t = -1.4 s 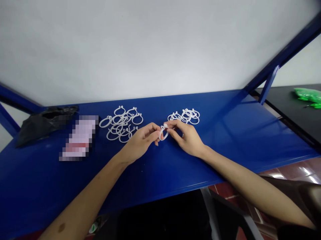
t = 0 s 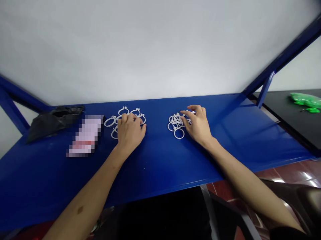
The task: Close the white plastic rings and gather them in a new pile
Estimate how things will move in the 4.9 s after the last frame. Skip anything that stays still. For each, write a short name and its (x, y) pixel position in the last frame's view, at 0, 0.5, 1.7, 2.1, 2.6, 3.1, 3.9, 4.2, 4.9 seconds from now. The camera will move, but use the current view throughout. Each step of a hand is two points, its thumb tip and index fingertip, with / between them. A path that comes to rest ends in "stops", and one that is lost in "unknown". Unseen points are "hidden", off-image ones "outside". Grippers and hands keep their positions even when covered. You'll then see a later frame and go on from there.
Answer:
white plastic ring: (141, 119) (162, 124) (169, 129) hidden hidden hidden hidden hidden hidden
white plastic ring: hidden hidden hidden (141, 135) (162, 131) (165, 136) (190, 117) hidden hidden
left hand: (144, 123)/(143, 124) (167, 133)/(168, 134) (155, 129)/(160, 125) (141, 130)/(141, 131) (157, 126)/(156, 129) (163, 131)/(164, 134) (138, 120)/(137, 116) (136, 119)/(137, 121) (162, 128)/(162, 128)
right hand: (183, 116)/(180, 113) (169, 128)/(170, 126) (171, 128)/(167, 127) (182, 116)/(181, 111) (167, 133)/(167, 124) (170, 136)/(166, 136) (186, 114)/(185, 113) (186, 114)/(185, 110) (170, 133)/(168, 131)

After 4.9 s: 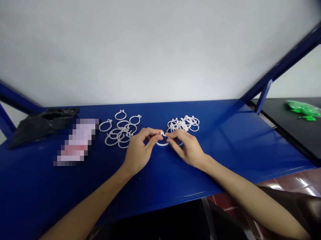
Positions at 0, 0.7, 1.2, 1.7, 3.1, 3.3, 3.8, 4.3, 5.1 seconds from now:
white plastic ring: (162, 139) (165, 145) (190, 124) hidden hidden hidden hidden hidden hidden
white plastic ring: (134, 120) (134, 120) (135, 120) (160, 126) (191, 121) hidden hidden hidden hidden
white plastic ring: hidden hidden hidden hidden hidden hidden (130, 121) (147, 139) (155, 139)
left hand: (161, 134)/(161, 134) (162, 142)/(164, 146) (144, 124)/(140, 121) (157, 130)/(158, 133) (128, 131)/(132, 124) (129, 128)/(132, 126) (129, 124)/(130, 125) (152, 134)/(154, 135) (155, 138)/(157, 134)
right hand: (170, 140)/(167, 137) (170, 146)/(166, 148) (188, 121)/(185, 120) (179, 129)/(177, 125) (188, 123)/(183, 120) (182, 127)/(176, 120) (179, 129)/(176, 118) (159, 141)/(157, 137) (162, 140)/(159, 137)

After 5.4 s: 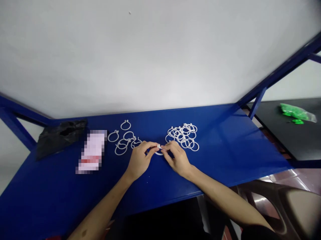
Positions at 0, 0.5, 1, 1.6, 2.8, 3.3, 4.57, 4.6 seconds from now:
white plastic ring: (160, 150) (162, 154) (189, 131) hidden hidden hidden hidden hidden
white plastic ring: hidden hidden hidden (149, 137) (161, 139) (155, 147) (189, 130) (189, 130)
white plastic ring: hidden hidden hidden hidden hidden (133, 144) (149, 146) (150, 146)
left hand: (157, 147)/(159, 147) (158, 151)/(161, 156) (148, 146)/(143, 146) (147, 141)/(146, 143) (150, 140)/(151, 137) (152, 143)/(154, 145) (146, 142)/(145, 144) (147, 142)/(145, 144)
right hand: (164, 151)/(161, 149) (166, 155)/(161, 155) (187, 132)/(183, 130) (170, 144)/(166, 137) (164, 140)/(165, 131) (160, 147)/(156, 143) (191, 132)/(192, 129) (189, 131)/(191, 128)

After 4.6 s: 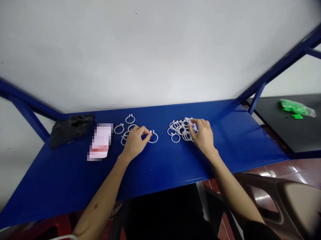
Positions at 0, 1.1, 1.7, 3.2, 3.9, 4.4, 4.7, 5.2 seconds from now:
white plastic ring: (153, 137) (158, 139) (178, 137) hidden hidden hidden hidden hidden
white plastic ring: hidden (132, 129) (135, 130) (156, 137) (157, 139) (157, 137) (162, 135) (178, 129)
left hand: (150, 134)/(149, 135) (158, 137)/(158, 136) (138, 131)/(141, 128) (154, 135)/(156, 137) (154, 136)/(157, 138) (156, 136)/(159, 134) (132, 131)/(139, 124) (137, 134)/(137, 134)
right hand: (190, 124)/(191, 122) (163, 138)/(158, 138) (181, 134)/(176, 130) (161, 138)/(158, 142) (162, 139)/(157, 142) (160, 137)/(158, 138) (164, 132)/(162, 132) (174, 127)/(172, 127)

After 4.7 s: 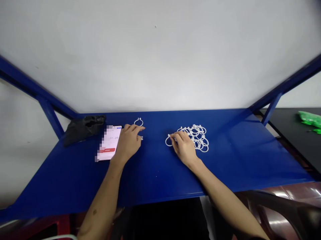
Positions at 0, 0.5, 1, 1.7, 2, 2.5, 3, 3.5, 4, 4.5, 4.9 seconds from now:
white plastic ring: (170, 141) (187, 136) hidden hidden hidden hidden hidden hidden hidden hidden hidden
white plastic ring: (138, 138) (141, 137) (146, 132) (159, 138) (163, 140) (164, 143) (167, 143) (204, 134) hidden hidden hidden
white plastic ring: (138, 123) (138, 123) (138, 123) (138, 123) (138, 123) (138, 123) (138, 123) (142, 127) (152, 133) (162, 134) (166, 139)
left hand: (140, 135)/(147, 128) (144, 138)/(143, 138) (149, 131)/(150, 129) (156, 134)/(160, 132) (161, 137)/(164, 132) (163, 140)/(163, 137) (157, 134)/(158, 130) (147, 131)/(146, 129) (154, 136)/(154, 138) (162, 139)/(162, 141) (163, 141)/(163, 138)
right hand: (172, 138)/(169, 137) (183, 133)/(181, 134) (201, 133)/(201, 133) (164, 140)/(162, 137) (167, 141)/(166, 136) (166, 143)/(163, 144) (168, 140)/(165, 140) (205, 131)/(203, 132) (207, 132)/(206, 131) (165, 141)/(164, 137) (170, 138)/(169, 137)

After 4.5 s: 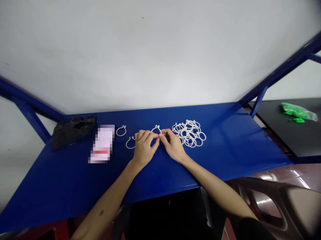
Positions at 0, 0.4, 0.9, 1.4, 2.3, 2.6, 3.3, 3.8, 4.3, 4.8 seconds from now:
white plastic ring: (156, 131) (160, 135) (160, 140) (158, 141) (192, 125) hidden hidden hidden hidden hidden
white plastic ring: (131, 143) (131, 143) (131, 143) (131, 143) (132, 142) (135, 140) (146, 139) (151, 137) (153, 137) (155, 136)
left hand: (157, 136)/(157, 138) (158, 138)/(158, 135) (156, 136)/(159, 136) (157, 138)/(159, 135) (132, 138)/(134, 131) (135, 135)/(134, 130) (144, 135)/(144, 134) (147, 134)/(148, 132) (148, 134)/(149, 132) (152, 133)/(152, 130)
right hand: (159, 137)/(159, 133) (165, 135)/(164, 134) (163, 139)/(161, 140) (162, 141)/(160, 142) (190, 127)/(189, 124) (196, 125)/(187, 119) (176, 125)/(171, 112) (175, 128)/(172, 113) (174, 126)/(163, 122) (160, 138)/(157, 133)

